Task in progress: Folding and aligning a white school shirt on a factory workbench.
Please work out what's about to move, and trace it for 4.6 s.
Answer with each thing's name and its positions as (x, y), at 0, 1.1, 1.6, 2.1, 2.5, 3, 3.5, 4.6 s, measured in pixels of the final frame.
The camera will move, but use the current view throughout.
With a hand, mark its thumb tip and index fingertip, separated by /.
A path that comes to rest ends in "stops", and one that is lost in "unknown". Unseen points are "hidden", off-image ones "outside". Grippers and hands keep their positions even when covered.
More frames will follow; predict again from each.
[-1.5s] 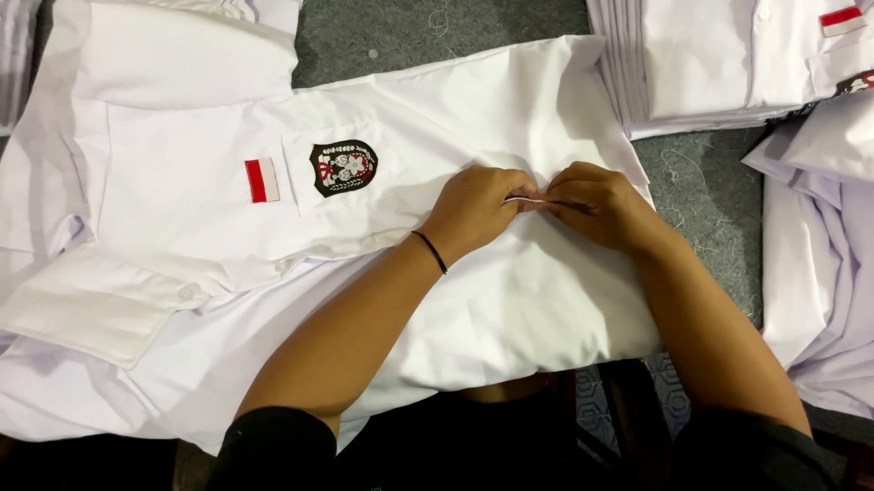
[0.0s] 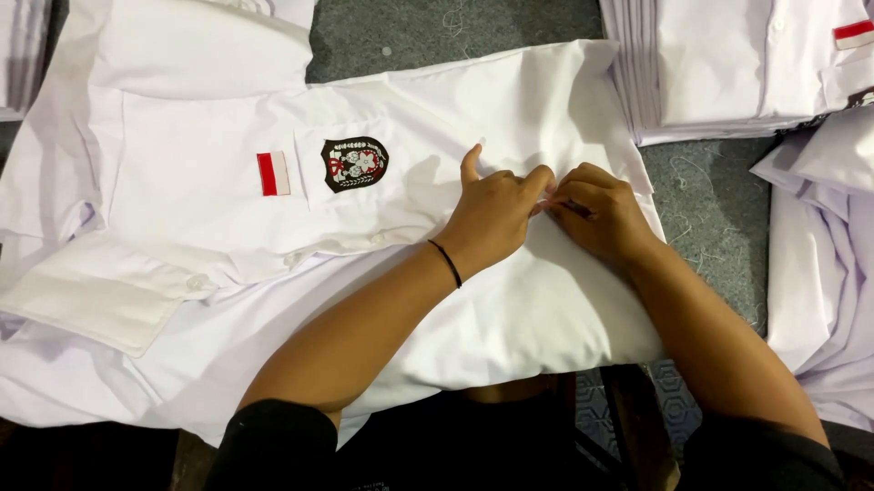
left hand: (529, 203)/(541, 196) (522, 202)/(536, 206) (538, 216)/(543, 211) (539, 209)/(545, 201) (536, 212)/(544, 211) (530, 220)/(552, 178) (531, 215)/(546, 184) (527, 204)/(547, 188)
right hand: (549, 203)/(556, 209) (549, 195)/(555, 206) (561, 212)/(565, 202) (628, 194)/(620, 189) (610, 193)/(610, 188) (551, 214)/(551, 210) stops

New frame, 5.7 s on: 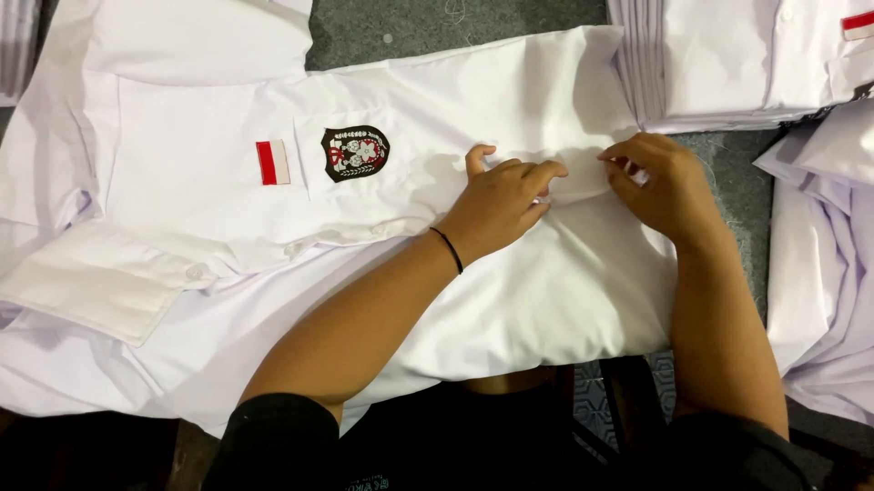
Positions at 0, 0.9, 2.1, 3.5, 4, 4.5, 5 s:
white school shirt with badge and flag patch: (377, 228) (375, 228) (376, 233) (367, 258) (361, 299) (373, 338) (376, 328)
left hand: (538, 200)/(559, 179) (544, 205)/(555, 192) (519, 222)/(539, 208) (114, 412)/(104, 373) (66, 350)/(69, 313) (120, 268)/(86, 240) (295, 460)/(308, 457)
right hand: (615, 168)/(603, 159) (652, 167)/(663, 180) (650, 192)/(650, 177) (642, 166)/(680, 162) (675, 301)/(689, 316) (604, 330)/(627, 331) (525, 220)/(542, 229)

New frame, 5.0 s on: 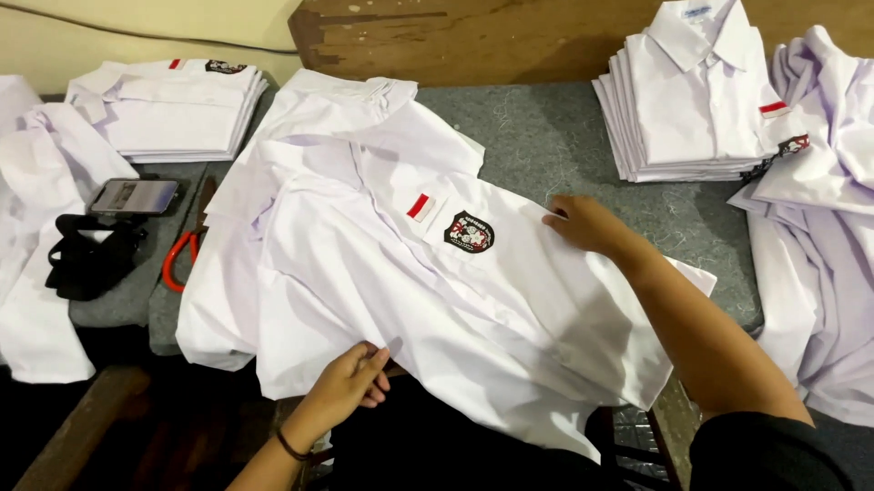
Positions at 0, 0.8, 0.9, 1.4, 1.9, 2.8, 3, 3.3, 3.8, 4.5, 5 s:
white school shirt with badge and flag patch: (444, 280) (468, 349) (468, 354) (460, 341) (473, 325) (473, 326) (473, 327) (473, 326) (473, 324) stops
left hand: (387, 352)/(390, 367) (326, 367)/(313, 360) (306, 393)/(296, 400) (407, 167)/(400, 150) (448, 139)/(431, 130) (452, 168)/(458, 177) (451, 163)/(453, 173) (442, 164)/(446, 171) (422, 192)/(428, 197) (461, 182)/(464, 183) (445, 170)/(450, 173)
right hand: (548, 219)/(560, 226) (629, 379)/(657, 384) (608, 363)/(646, 368) (426, 153)/(420, 146) (502, 130)/(513, 147) (508, 176)/(495, 178) (503, 174)/(492, 173) (493, 168)/(487, 171) (488, 164)/(482, 168) (473, 181)/(469, 179) (480, 187)/(475, 192)

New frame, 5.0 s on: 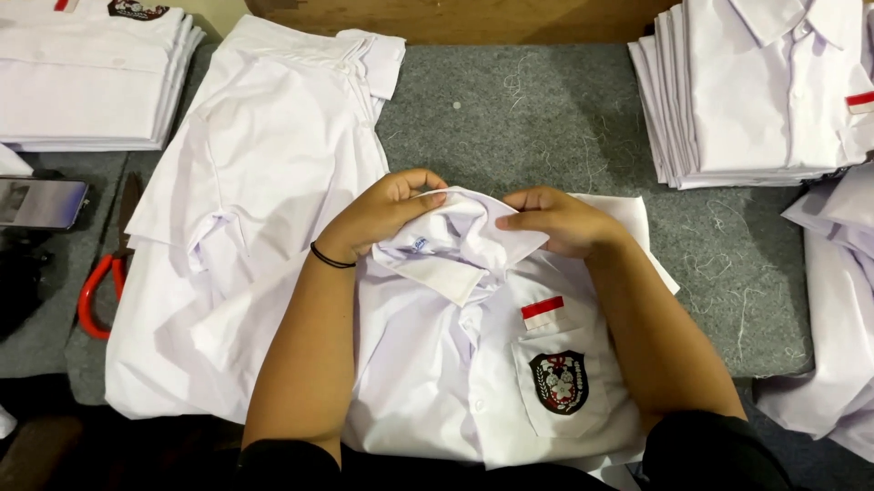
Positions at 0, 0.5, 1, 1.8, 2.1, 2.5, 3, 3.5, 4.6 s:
left hand: (445, 196)/(451, 196) (437, 202)/(447, 202) (473, 209)/(477, 175) (463, 191)/(468, 186) (456, 183)/(466, 188) (433, 172)/(453, 175) (449, 202)/(455, 209) (443, 197)/(450, 212) (423, 176)/(432, 171)
right hand: (494, 224)/(486, 228) (503, 210)/(484, 191) (499, 206)/(486, 181) (472, 241)/(492, 215) (497, 222)/(514, 229) (498, 219)/(505, 222) (483, 220)/(484, 209) (488, 213)/(485, 210) (511, 192)/(505, 163)

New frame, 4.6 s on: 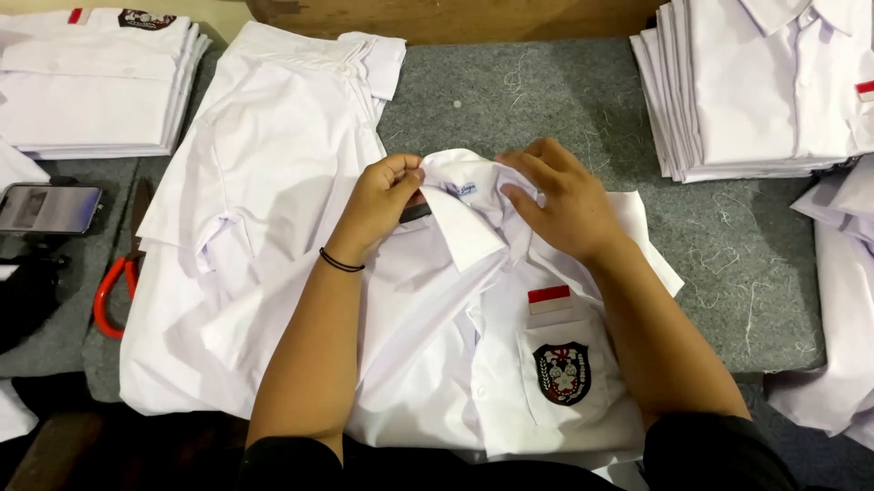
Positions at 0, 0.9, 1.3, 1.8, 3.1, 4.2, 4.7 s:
left hand: (422, 175)/(431, 170) (438, 192)/(449, 173) (451, 205)/(465, 170) (449, 213)/(472, 172) (495, 211)/(479, 176) (445, 183)/(452, 178) (468, 173)/(466, 177)
right hand: (509, 189)/(502, 160) (514, 182)/(510, 154) (491, 192)/(486, 172) (505, 181)/(499, 167) (497, 182)/(497, 169) (502, 190)/(506, 176) (508, 185)/(512, 172)

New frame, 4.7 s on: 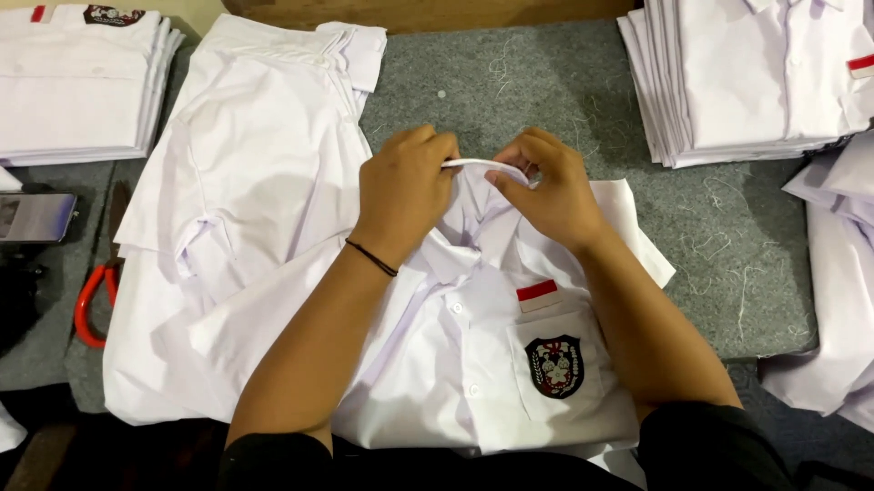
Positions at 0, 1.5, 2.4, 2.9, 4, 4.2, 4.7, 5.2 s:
left hand: (451, 167)/(448, 172) (427, 163)/(390, 186) (457, 208)/(427, 211) (463, 208)/(419, 210) (458, 223)/(441, 226) (462, 231)/(442, 224) (447, 241)/(433, 238) (441, 221)/(429, 219)
right hand: (492, 178)/(496, 164) (450, 240)/(463, 242) (461, 239)/(470, 235) (457, 229)/(473, 233) (468, 230)/(460, 220) (460, 220)/(460, 213) (473, 201)/(472, 193) (490, 180)/(489, 187)

